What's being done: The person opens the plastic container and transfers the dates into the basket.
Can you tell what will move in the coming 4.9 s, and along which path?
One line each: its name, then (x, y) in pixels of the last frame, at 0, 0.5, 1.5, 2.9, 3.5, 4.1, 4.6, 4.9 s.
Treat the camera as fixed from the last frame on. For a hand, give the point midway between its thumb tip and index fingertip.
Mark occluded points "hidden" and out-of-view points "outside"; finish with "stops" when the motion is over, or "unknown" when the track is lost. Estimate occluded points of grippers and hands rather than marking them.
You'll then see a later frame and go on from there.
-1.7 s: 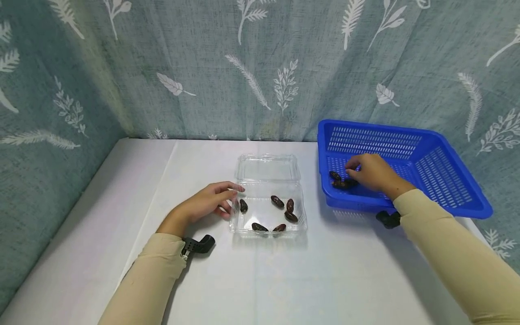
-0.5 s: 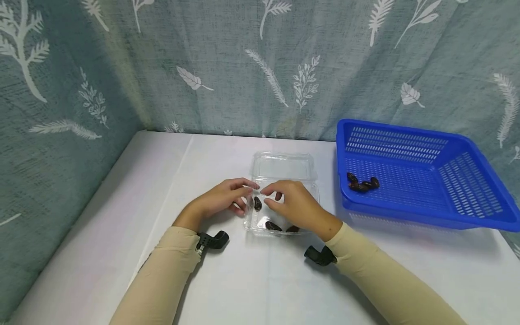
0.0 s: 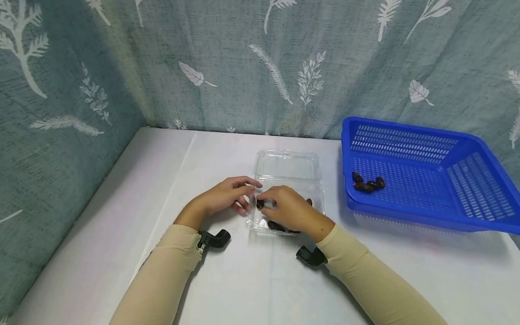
dark brown date: (260, 204) (261, 206) (260, 208) (285, 190) (357, 166) (382, 171) (390, 178) (390, 180)
right hand: (252, 203) (253, 206) (251, 207) (280, 190) (351, 170) (375, 172) (382, 178) (382, 177)

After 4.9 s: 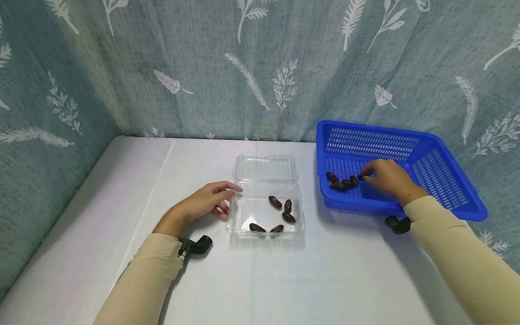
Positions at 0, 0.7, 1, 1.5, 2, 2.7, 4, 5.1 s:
dark brown date: (257, 228) (257, 228) (257, 228) (257, 228) (253, 229) (254, 223) (353, 170) (368, 184)
right hand: (355, 176) (316, 171) (278, 196) (248, 223) (245, 232) (248, 223) (345, 170) (361, 180)

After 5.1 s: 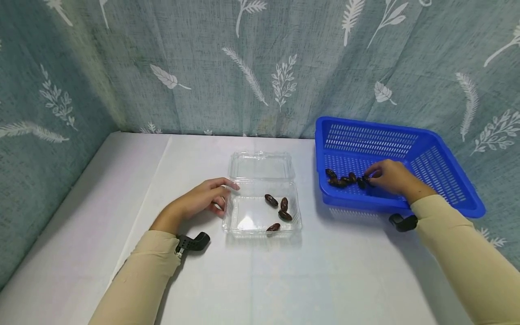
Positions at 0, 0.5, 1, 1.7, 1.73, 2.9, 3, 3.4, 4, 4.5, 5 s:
dark brown date: (271, 200) (271, 200) (271, 200) (271, 200) (271, 200) (271, 200) (271, 199) (270, 197) (324, 162) (364, 161) (371, 176)
right hand: (360, 177) (352, 165) (306, 179) (262, 195) (262, 195) (262, 202) (263, 202) (264, 197) (317, 166) (357, 162) (364, 175)

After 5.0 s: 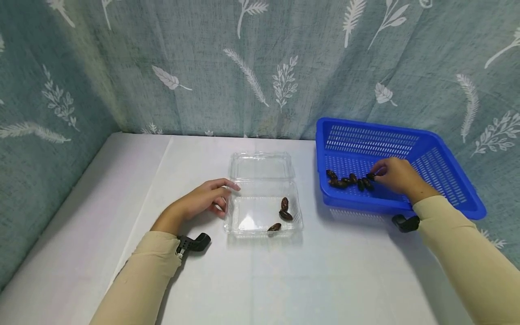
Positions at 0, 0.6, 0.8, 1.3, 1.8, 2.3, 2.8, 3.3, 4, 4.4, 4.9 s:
dark brown date: (284, 204) (284, 204) (284, 204) (284, 204) (284, 207) (285, 208) (287, 216) (284, 219) (282, 209) (301, 185) (343, 169)
right hand: (365, 176) (352, 164) (335, 172) (284, 211) (276, 207) (278, 209) (279, 214) (278, 218) (275, 211) (296, 187) (338, 172)

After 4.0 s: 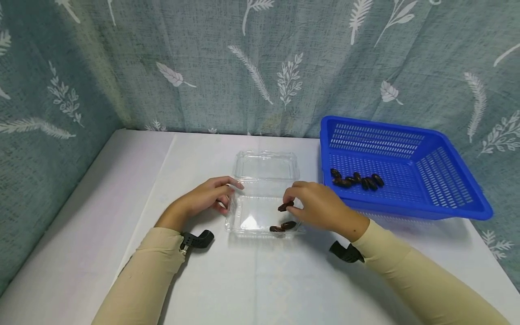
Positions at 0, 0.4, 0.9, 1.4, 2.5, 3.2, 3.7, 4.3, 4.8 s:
dark brown date: (285, 207) (305, 183) (348, 168) (354, 174) hidden (342, 177) stops
dark brown date: (288, 225) (288, 225) (288, 225) (288, 225) (288, 225) (288, 225) (286, 224) (284, 224) (288, 208)
right hand: (279, 209) (300, 185) (342, 170) (347, 174) (330, 175) (281, 214) (278, 222) (279, 225) (282, 210)

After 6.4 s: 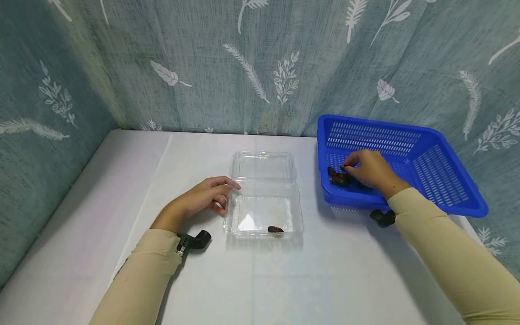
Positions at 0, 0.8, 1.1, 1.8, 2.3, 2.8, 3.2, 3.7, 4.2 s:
dark brown date: (344, 168) (331, 151) stops
dark brown date: (275, 229) (275, 229) (275, 229) (273, 229) (274, 229) (272, 224) (285, 200) (343, 161) (350, 169)
right hand: (337, 168) (291, 187) (271, 206) (267, 229) (269, 229) (265, 223) (280, 200) (333, 162) (343, 169)

